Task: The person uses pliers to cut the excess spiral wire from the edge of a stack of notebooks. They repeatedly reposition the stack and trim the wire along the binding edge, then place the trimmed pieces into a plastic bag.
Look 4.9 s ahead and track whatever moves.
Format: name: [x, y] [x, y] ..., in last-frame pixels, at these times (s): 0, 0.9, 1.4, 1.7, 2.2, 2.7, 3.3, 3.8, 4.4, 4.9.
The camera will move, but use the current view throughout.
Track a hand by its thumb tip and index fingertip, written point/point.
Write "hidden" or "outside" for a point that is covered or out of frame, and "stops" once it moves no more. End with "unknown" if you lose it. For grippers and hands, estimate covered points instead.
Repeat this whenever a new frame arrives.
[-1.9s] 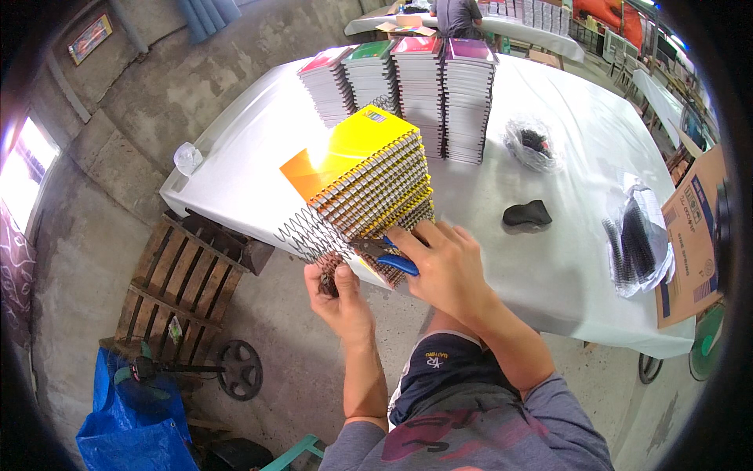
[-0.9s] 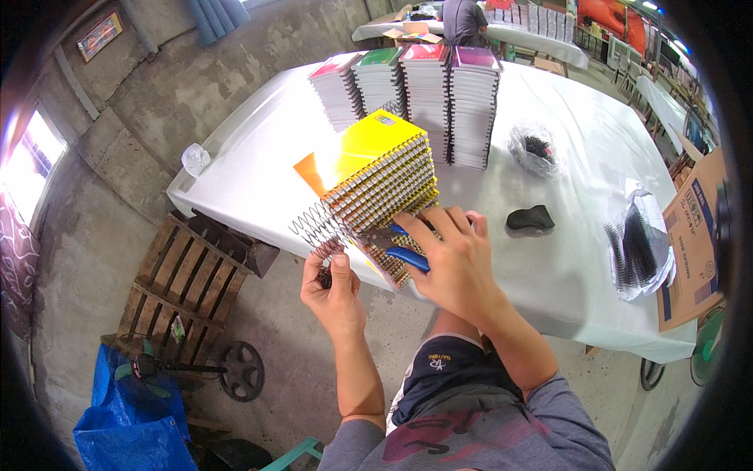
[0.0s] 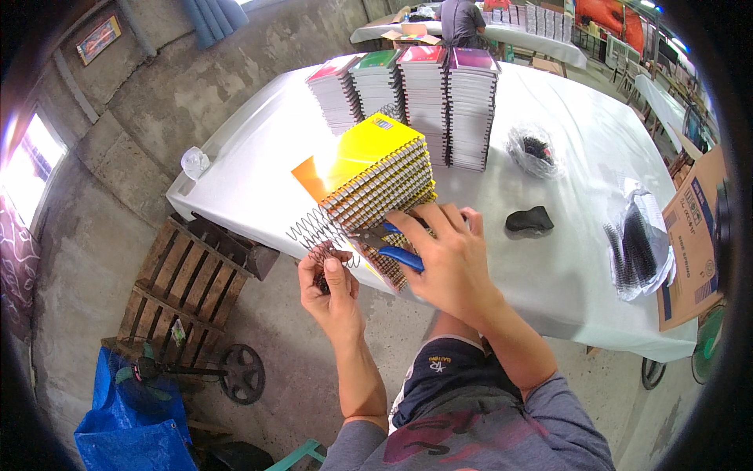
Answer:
blue-handled cutting pliers: [392, 245] [441, 250] [595, 276] [586, 273] [587, 270] [404, 253] [389, 243] [393, 234] [386, 238] [390, 229]
bunch of black spiral wire offcuts: [322, 266] [352, 295] [529, 190] hidden hidden hidden hidden hidden hidden hidden
bunch of black spiral wire offcuts: hidden hidden hidden hidden hidden [315, 240] [319, 241] [323, 243] [325, 253] [322, 284]
left hand: [328, 258]/[329, 246] [341, 289]/[342, 271] [515, 175]/[528, 175] [530, 108]/[517, 113] [377, 337]/[360, 314] [316, 245]/[311, 227] [323, 244]/[315, 229] [323, 246]/[316, 232] [329, 252]/[320, 240] [302, 261]/[314, 253]
right hand: [406, 260]/[396, 218] [448, 264]/[443, 222] [591, 283]/[602, 265] [585, 285]/[594, 264] [583, 281]/[591, 258] [413, 272]/[405, 227] [401, 262]/[396, 223] [411, 253]/[398, 207] [403, 253]/[394, 219] [407, 249]/[395, 203]

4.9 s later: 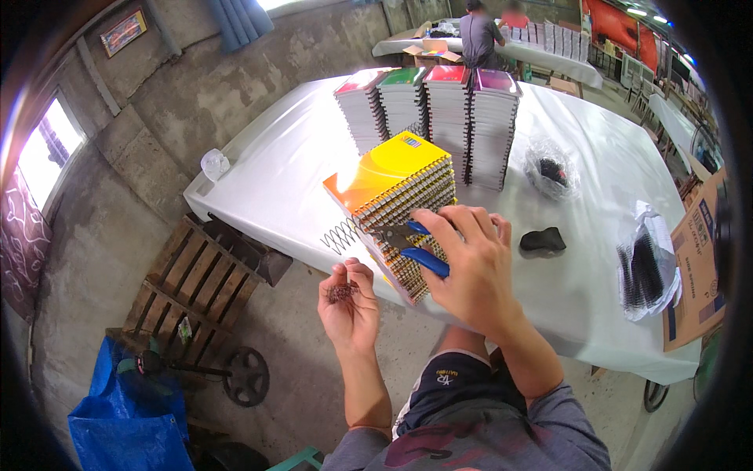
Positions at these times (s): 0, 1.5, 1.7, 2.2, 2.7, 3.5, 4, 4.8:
blue-handled cutting pliers: [414, 243] [415, 241] [411, 232] [404, 236] [406, 241] [400, 210] [538, 267] [585, 317]
bunch of black spiral wire offcuts: [342, 292] [313, 285] [326, 284] [339, 259] [343, 253] [335, 250] [478, 349] hidden
left hand: [325, 269]/[337, 262] [298, 267]/[315, 265] [301, 250]/[319, 232] [332, 236]/[335, 222] [332, 239]/[334, 224] [321, 252]/[316, 239] [481, 307]/[490, 318] [554, 143]/[551, 138]
right hand: [429, 262]/[421, 217] [424, 259]/[421, 215] [427, 255]/[419, 207] [411, 258]/[413, 212] [414, 260]/[416, 226] [423, 235]/[409, 190] [539, 279]/[546, 253] [585, 324]/[598, 308]

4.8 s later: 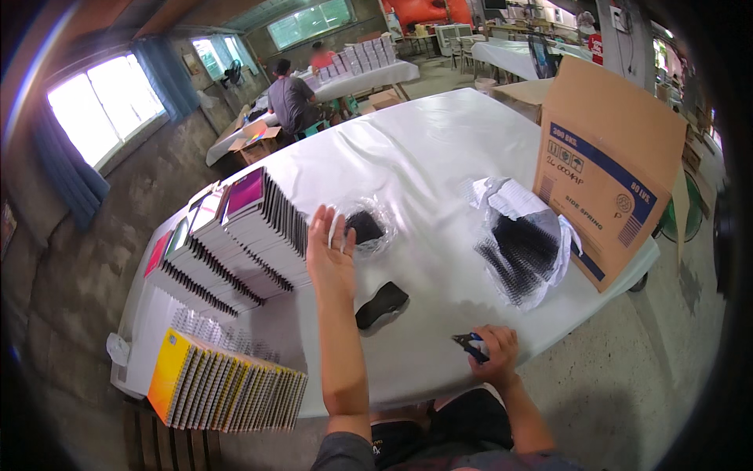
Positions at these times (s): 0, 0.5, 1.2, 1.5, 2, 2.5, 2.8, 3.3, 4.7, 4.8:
blue-handled cutting pliers: [471, 345] [456, 321] [215, 417] [211, 430] [227, 426] [228, 430] [233, 428] [230, 431] [240, 424] [241, 426]
left hand: [316, 225]/[323, 211] outside/[152, 466] [182, 413]/[171, 382] [186, 414]/[176, 387] stops
right hand: [476, 349]/[479, 330] [441, 341]/[443, 317] [230, 429]/[200, 415] [219, 442]/[204, 421] [240, 438]/[210, 419] [230, 443]/[211, 417] [239, 441]/[216, 414] [235, 445]/[218, 420] [250, 437]/[224, 416] [247, 438]/[224, 416]

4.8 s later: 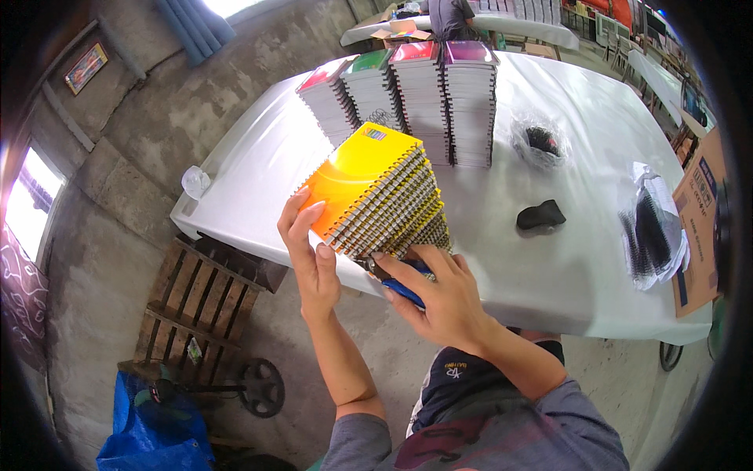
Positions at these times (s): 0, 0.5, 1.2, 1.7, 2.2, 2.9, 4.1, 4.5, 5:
blue-handled cutting pliers: [398, 278] [406, 281] [404, 287] [401, 283] [411, 286] [406, 277] [407, 296] [414, 287] [411, 280]
right hand: [393, 297]/[384, 258] [400, 300]/[398, 259] [399, 301]/[393, 274] [399, 301]/[394, 267] [404, 304]/[400, 265] [403, 297]/[394, 267] [403, 313]/[396, 291] [410, 308]/[406, 277] [413, 298]/[402, 275]

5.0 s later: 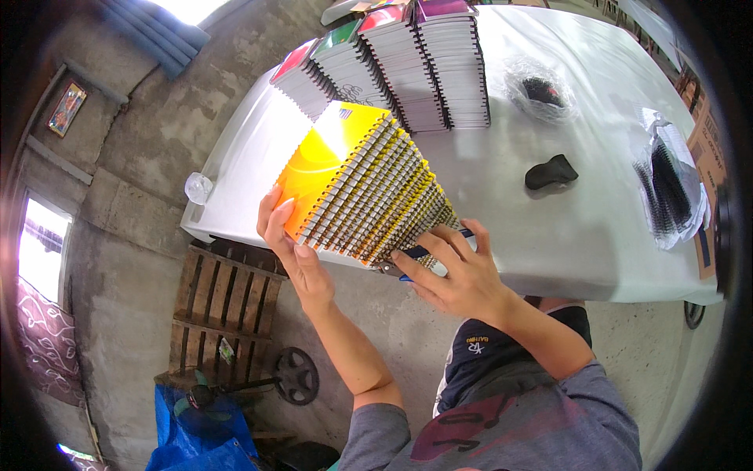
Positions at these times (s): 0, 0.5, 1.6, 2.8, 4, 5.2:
blue-handled cutting pliers: [412, 263] [411, 276] [421, 272] [419, 272] [416, 285] [426, 282]
right hand: [418, 280]/[401, 260] [408, 292]/[402, 279] [416, 291]/[411, 259] [418, 289]/[411, 261] [414, 300]/[410, 271] [418, 295]/[411, 272]

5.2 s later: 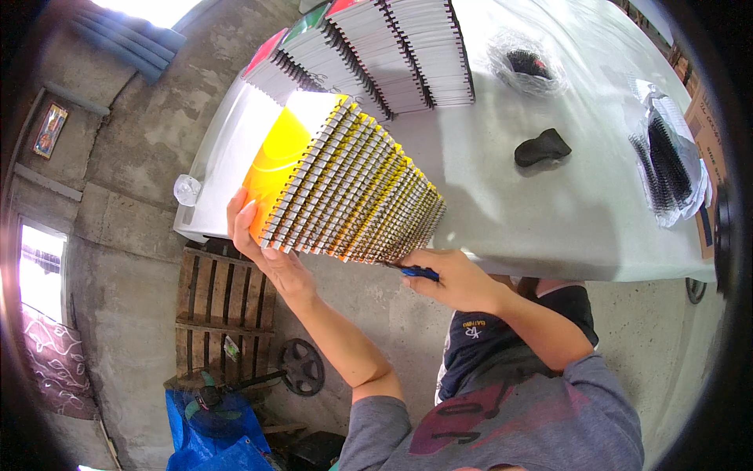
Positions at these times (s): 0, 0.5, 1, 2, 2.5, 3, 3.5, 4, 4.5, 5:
blue-handled cutting pliers: [414, 271] [414, 268] [414, 269] [422, 246] [416, 272] [415, 276] [415, 270] [414, 275] [423, 261] [423, 269]
right hand: [407, 285]/[398, 261] [416, 286]/[407, 256] [415, 287]/[406, 257] [423, 261]/[398, 253] [408, 284]/[398, 263] [406, 289]/[401, 262] [413, 286]/[403, 257] [408, 288]/[406, 262] [421, 281]/[408, 254] [418, 286]/[413, 255]

